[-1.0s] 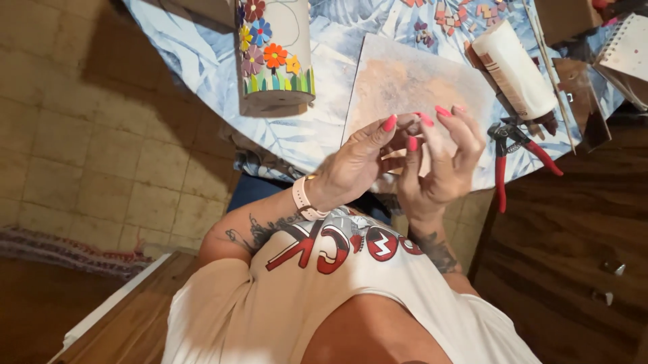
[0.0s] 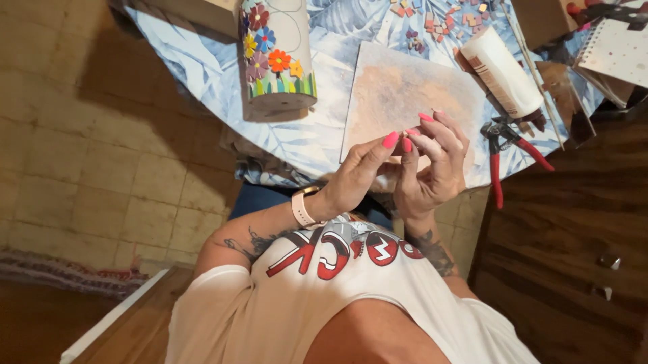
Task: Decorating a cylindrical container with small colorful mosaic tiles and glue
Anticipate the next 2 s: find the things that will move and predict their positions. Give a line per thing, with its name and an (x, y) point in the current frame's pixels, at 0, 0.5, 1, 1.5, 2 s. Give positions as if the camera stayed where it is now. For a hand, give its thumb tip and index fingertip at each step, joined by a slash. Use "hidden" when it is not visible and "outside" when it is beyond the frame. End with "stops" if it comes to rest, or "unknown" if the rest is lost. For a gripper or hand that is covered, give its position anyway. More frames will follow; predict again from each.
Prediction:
small cream petal-shaped mosaic tile: (405, 134) outside outside outside outside
left hand: (396, 143)/(424, 144) (262, 77)/(316, 64) (196, 28)/(220, 21) (197, 10)/(226, 12) (199, 9)/(228, 13)
right hand: (405, 138)/(412, 132) outside outside outside outside

